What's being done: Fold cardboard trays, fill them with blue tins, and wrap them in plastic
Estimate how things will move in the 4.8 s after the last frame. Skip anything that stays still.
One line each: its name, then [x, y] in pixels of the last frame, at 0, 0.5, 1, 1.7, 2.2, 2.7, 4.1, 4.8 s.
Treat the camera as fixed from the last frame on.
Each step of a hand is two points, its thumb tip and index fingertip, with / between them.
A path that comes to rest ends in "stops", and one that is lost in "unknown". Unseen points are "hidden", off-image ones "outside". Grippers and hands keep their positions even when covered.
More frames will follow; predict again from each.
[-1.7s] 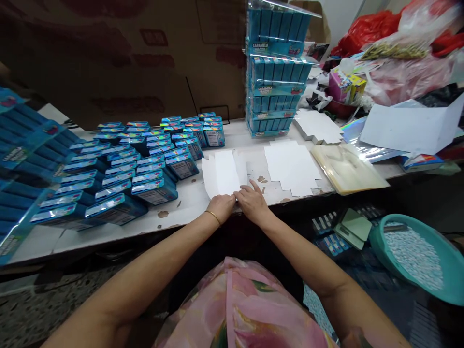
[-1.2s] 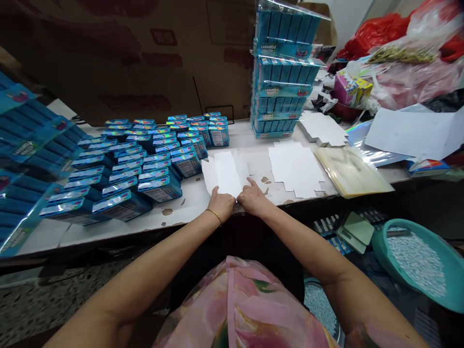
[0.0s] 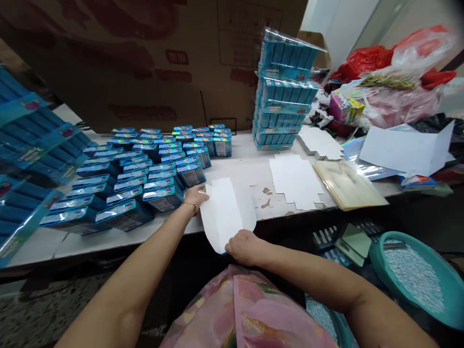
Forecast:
blue and white cardboard tray: [228, 215] [230, 227] [231, 228] [231, 230] [233, 233] [232, 200] [242, 197] [237, 197]
left hand: [210, 196]/[207, 186] [214, 203]/[220, 201] [220, 200]/[221, 204] [224, 203]/[221, 198] [224, 198]/[222, 201] [230, 225]/[230, 209] [231, 202]/[230, 205] [233, 209]/[228, 211]
right hand: [233, 254]/[233, 256] [237, 194]/[235, 192] [235, 199]/[226, 199] [233, 199]/[235, 190] [232, 205]/[230, 201] [256, 193]/[254, 190] [254, 188]/[245, 186] [243, 211]/[246, 209]

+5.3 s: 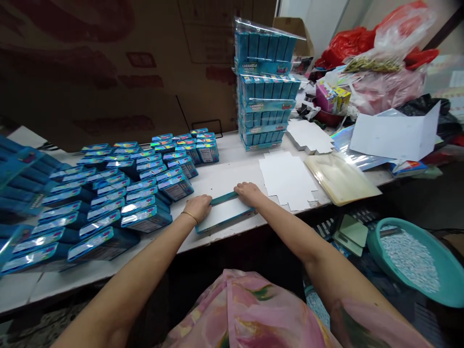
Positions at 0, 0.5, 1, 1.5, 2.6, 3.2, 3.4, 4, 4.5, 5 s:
blue and white cardboard tray: [225, 212] [221, 217] [211, 211] [212, 211] [217, 216] [215, 217] [215, 213] stops
bunch of three blue tins: [207, 148] [207, 148] [207, 148] [211, 155] [208, 188] [214, 186] stops
single blue tin: [199, 132] [199, 132] [199, 132] [199, 132] [199, 132] [199, 132] [198, 136] [157, 183] [172, 193] [169, 195]
left hand: [210, 204]/[210, 204] [200, 216]/[207, 212] [200, 219]/[196, 202] [200, 220]/[198, 202] [203, 218]/[200, 202] [199, 219]/[196, 206] [201, 219]/[196, 205] [188, 218]/[189, 210] [189, 216]/[179, 205] [192, 217]/[183, 206]
right hand: [240, 193]/[237, 192] [226, 191]/[221, 189] [205, 155]/[204, 129] [211, 162]/[203, 137] [212, 202]/[195, 174] [201, 133]/[194, 122] [201, 134]/[195, 128] [175, 177]/[157, 166] [174, 202]/[154, 175] [175, 203]/[150, 178]

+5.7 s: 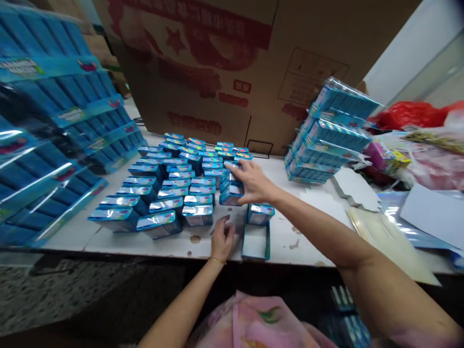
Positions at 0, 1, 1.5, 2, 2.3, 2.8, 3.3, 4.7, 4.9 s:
blue and white cardboard tray: [257, 232] [261, 232] [262, 234] [265, 237] stops
single blue tin: [232, 195] [258, 250] [269, 259] stops
pair of blue tins: [231, 178] [260, 230] [269, 236] stops
clear plastic bag: [388, 240] [388, 240] [388, 240] [391, 246] [293, 208] [281, 209] [275, 224] [276, 165] [261, 179]
left hand: [233, 227]/[231, 218] [248, 214]/[246, 203] [266, 213]/[263, 209] [277, 217]/[265, 204] [318, 227]/[304, 221] [295, 219]/[284, 228] [288, 239]/[268, 241] [260, 171]/[260, 167] [253, 189]/[253, 185]
right hand: [236, 205]/[226, 168] [248, 250]/[248, 215] [381, 253]/[387, 241] [389, 237]/[382, 230] [315, 213]/[312, 218] [302, 234]/[294, 234] [294, 233]/[302, 247] [294, 175]/[297, 172] [277, 191]/[276, 189]

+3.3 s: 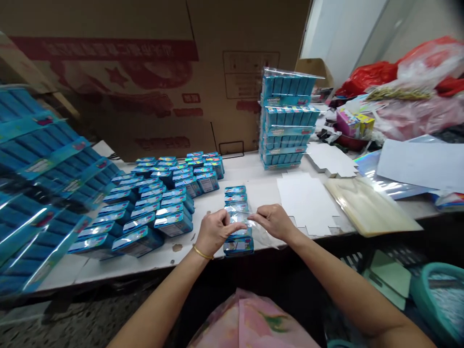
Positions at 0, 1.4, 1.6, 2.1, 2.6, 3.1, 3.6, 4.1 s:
blue and white cardboard tray: [238, 228] [238, 228] [238, 228] [237, 240] [237, 247] stops
bunch of three blue tins: [236, 199] [236, 199] [236, 199] [237, 215] stops
single blue tin: [239, 246] [239, 246] [239, 246] [235, 267] [235, 275] stops
pair of blue tins: [239, 227] [239, 227] [239, 227] [236, 250] stops
clear plastic bag: [243, 213] [238, 156] [232, 174] [231, 181] [235, 193] [234, 188] [235, 183] [237, 187]
left hand: [244, 222]/[227, 228] [221, 167]/[222, 164] [224, 187]/[225, 183] [221, 204]/[224, 200] [219, 210]/[221, 200] [223, 197]/[223, 200] [220, 211]/[223, 211] [221, 217]/[220, 223]
right hand: [248, 215]/[263, 226] [253, 163]/[258, 159] [246, 183]/[247, 180] [245, 200]/[243, 204] [253, 208]/[253, 199] [248, 195]/[246, 198] [247, 209]/[244, 208] [253, 212]/[255, 217]

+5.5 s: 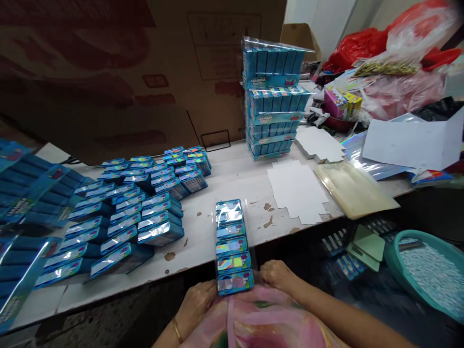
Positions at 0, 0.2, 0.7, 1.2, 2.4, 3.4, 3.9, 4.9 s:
blue and white cardboard tray: [233, 251] [230, 233] [217, 223] [212, 227] [215, 232] [262, 122] [277, 90] [282, 90]
bunch of three blue tins: [230, 218] [229, 205] [224, 200] [219, 203] [230, 212] [286, 89] [300, 61] [302, 64]
single blue tin: [235, 282] [229, 258] [198, 241] [190, 245] [185, 240] [228, 92] [256, 63] [256, 71]
pair of blue tins: [233, 254] [229, 235] [207, 225] [200, 229] [203, 228] [251, 91] [272, 64] [274, 69]
clear plastic bag: [232, 242] [230, 226] [217, 215] [213, 216] [215, 221] [260, 99] [278, 69] [282, 70]
left hand: [222, 297]/[220, 296] [215, 268]/[216, 271] [170, 246]/[176, 248] [183, 249]/[187, 254] [170, 243]/[189, 246] [219, 60]/[217, 69] [250, 34]/[246, 47] [248, 264]/[246, 258]
right hand: [261, 275]/[264, 281] [249, 260]/[252, 264] [231, 237]/[229, 240] [233, 183]/[238, 185] [246, 209]/[247, 211] [310, 60]/[314, 67] unknown

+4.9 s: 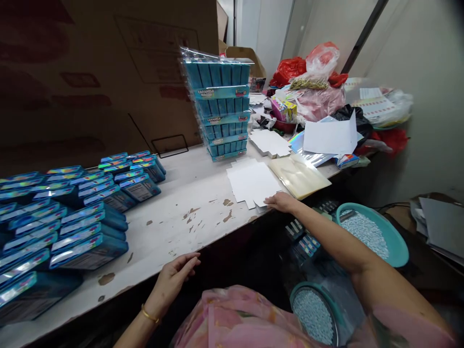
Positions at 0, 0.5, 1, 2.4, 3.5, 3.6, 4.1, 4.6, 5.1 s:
flat white cardboard tray blank: [254, 181] [255, 181] [254, 168] [201, 220] [193, 215] [193, 216] [197, 218] [183, 207] [184, 208]
left hand: [198, 258]/[200, 255] [188, 275]/[192, 271] [176, 270]/[178, 261] [172, 258]/[177, 255] [197, 243]/[195, 249] [200, 243]/[198, 248] [200, 240]/[199, 244] [195, 233]/[199, 237] [189, 232]/[195, 228]

